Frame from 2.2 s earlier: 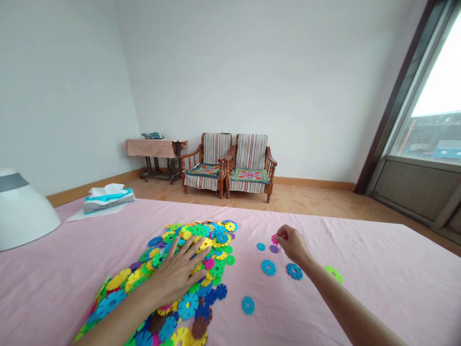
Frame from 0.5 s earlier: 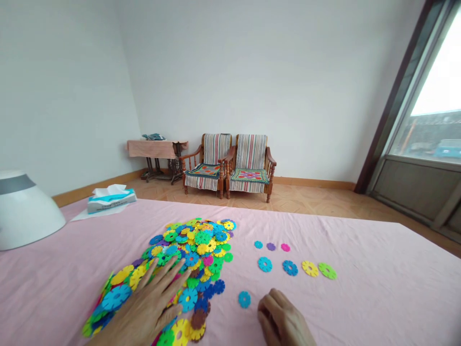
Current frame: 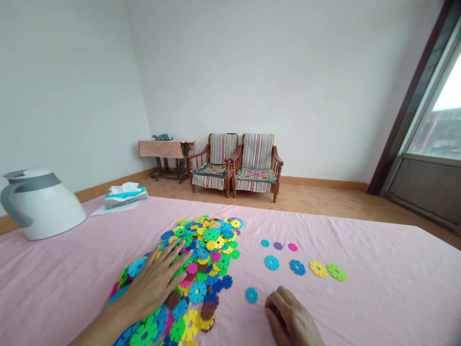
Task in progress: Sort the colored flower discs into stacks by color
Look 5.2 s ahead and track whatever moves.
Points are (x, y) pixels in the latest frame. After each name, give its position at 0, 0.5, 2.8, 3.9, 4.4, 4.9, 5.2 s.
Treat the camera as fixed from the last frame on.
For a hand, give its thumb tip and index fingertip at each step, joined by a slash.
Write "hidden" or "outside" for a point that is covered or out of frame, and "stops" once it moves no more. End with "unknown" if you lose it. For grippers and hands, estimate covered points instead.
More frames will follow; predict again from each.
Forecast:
small light blue flower disc: (251, 295) (251, 295) (253, 296) (265, 241) stops
left hand: (185, 276)/(193, 253) outside/(189, 296) unknown
right hand: (268, 306)/(268, 317) (268, 308)/(268, 318) (261, 303)/(254, 296) (264, 235)/(268, 237) (270, 238)/(267, 239) (252, 263)/(248, 263) (240, 289)/(232, 282)

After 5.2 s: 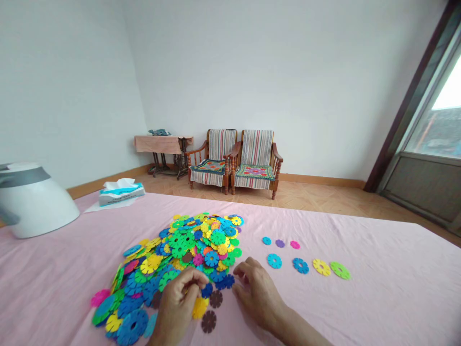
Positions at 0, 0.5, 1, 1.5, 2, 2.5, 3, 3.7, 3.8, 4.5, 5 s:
small dark blue flower disc: (229, 282) (229, 280) (230, 281) (235, 284) (307, 243) stops
small brown flower disc: (216, 299) (216, 299) (216, 299) (216, 299) (216, 299) (216, 299) (216, 299) (219, 301) (221, 302) (323, 245) (321, 247)
left hand: (196, 287)/(206, 286) (199, 288)/(208, 286) (199, 288)/(208, 285) (199, 288)/(208, 287) (200, 287)/(208, 287) (197, 284)/(203, 284) (194, 274)/(197, 270) (197, 277)/(199, 273) stops
right hand: (243, 288)/(234, 282) (234, 289)/(229, 283) (235, 291)/(231, 279) (242, 285)/(238, 282) (311, 240)/(310, 242) (311, 244)/(312, 247) (276, 266)/(273, 271) (225, 312)/(212, 297) (227, 315)/(218, 297) (323, 241)/(326, 246) (321, 244)/(322, 248)

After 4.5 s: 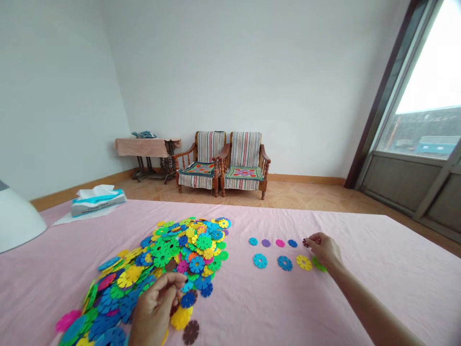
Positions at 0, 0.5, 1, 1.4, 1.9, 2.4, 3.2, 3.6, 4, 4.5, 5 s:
large light blue flower disc: (260, 260) (260, 260) (260, 260) (260, 260) (260, 260) (260, 260) (260, 260) (260, 260) (258, 260) (239, 262) (235, 261)
large blue flower disc: (285, 262) (285, 262) (285, 262) (285, 262) (285, 262) (285, 262) (285, 262) (285, 262) (283, 263) (281, 263) (249, 263)
left hand: (180, 286)/(182, 282) (181, 286)/(184, 282) (181, 287)/(184, 283) (186, 294)/(192, 295) (205, 324)/(223, 308) (233, 261)/(239, 242) (201, 252)/(209, 239) (239, 274)/(247, 257) (268, 286)/(273, 263) (240, 294)/(246, 264) (229, 290)/(242, 266)
right hand: (306, 238)/(308, 242) (304, 241)/(306, 245) (302, 238)/(300, 239) (256, 277)/(253, 286) (256, 287)/(249, 294) (256, 286)/(250, 294) (256, 286)/(249, 293) (261, 276)/(253, 273) (275, 274)/(267, 258) (264, 281)/(280, 260) (236, 287)/(246, 263)

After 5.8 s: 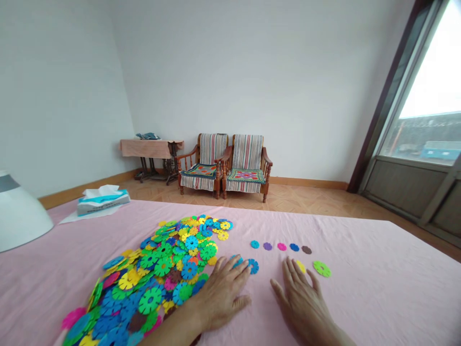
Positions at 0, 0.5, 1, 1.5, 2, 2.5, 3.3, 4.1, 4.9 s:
large yellow flower disc: (300, 267) (290, 265) (267, 269) stops
large lime green flower disc: (321, 269) (321, 269) (321, 269) (290, 273) hidden hidden (282, 280) stops
left hand: (250, 301)/(255, 270) (250, 300)/(256, 270) (253, 302)/(256, 272) (250, 300)/(256, 271) (256, 265)/(262, 248) (243, 258)/(248, 245) (243, 246)/(243, 237) (237, 239)/(237, 231) (259, 255)/(266, 252)
right hand: (273, 284)/(284, 263) (278, 284)/(291, 264) (273, 280)/(285, 258) (279, 290)/(290, 268) (267, 257)/(270, 245) (254, 258)/(258, 247) (262, 246)/(259, 242) (251, 240)/(249, 238) (303, 249)/(298, 240)

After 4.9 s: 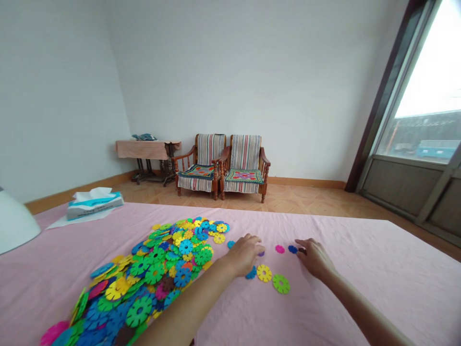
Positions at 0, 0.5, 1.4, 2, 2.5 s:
small pink flower disc: (279, 249) (270, 251) (263, 251) stops
small dark blue flower disc: (292, 249) (285, 250) (271, 252) stops
small brown flower disc: (302, 251) (278, 252) (275, 256) stops
small purple flower disc: (261, 253) (255, 251) (244, 248) stops
large lime green flower disc: (281, 284) (281, 284) (279, 279) (279, 273) (279, 274)
left hand: (256, 259)/(263, 256) (254, 255)/(255, 247) (277, 304)/(276, 286) (276, 313)/(271, 286) (275, 316)/(269, 291)
right hand: (301, 251)/(296, 242) (280, 255)/(273, 256) (280, 296)/(277, 274) (283, 287)/(277, 274) (282, 288)/(274, 277)

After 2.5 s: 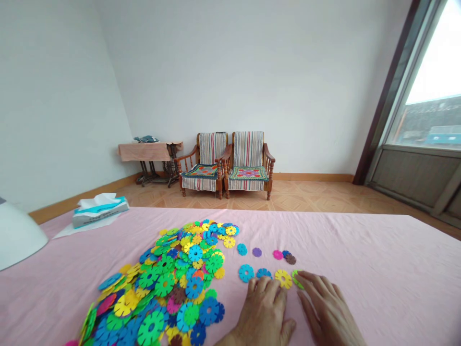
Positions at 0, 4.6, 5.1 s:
right hand: (303, 296)/(292, 283) (239, 305)/(233, 279) (259, 296)/(258, 283)

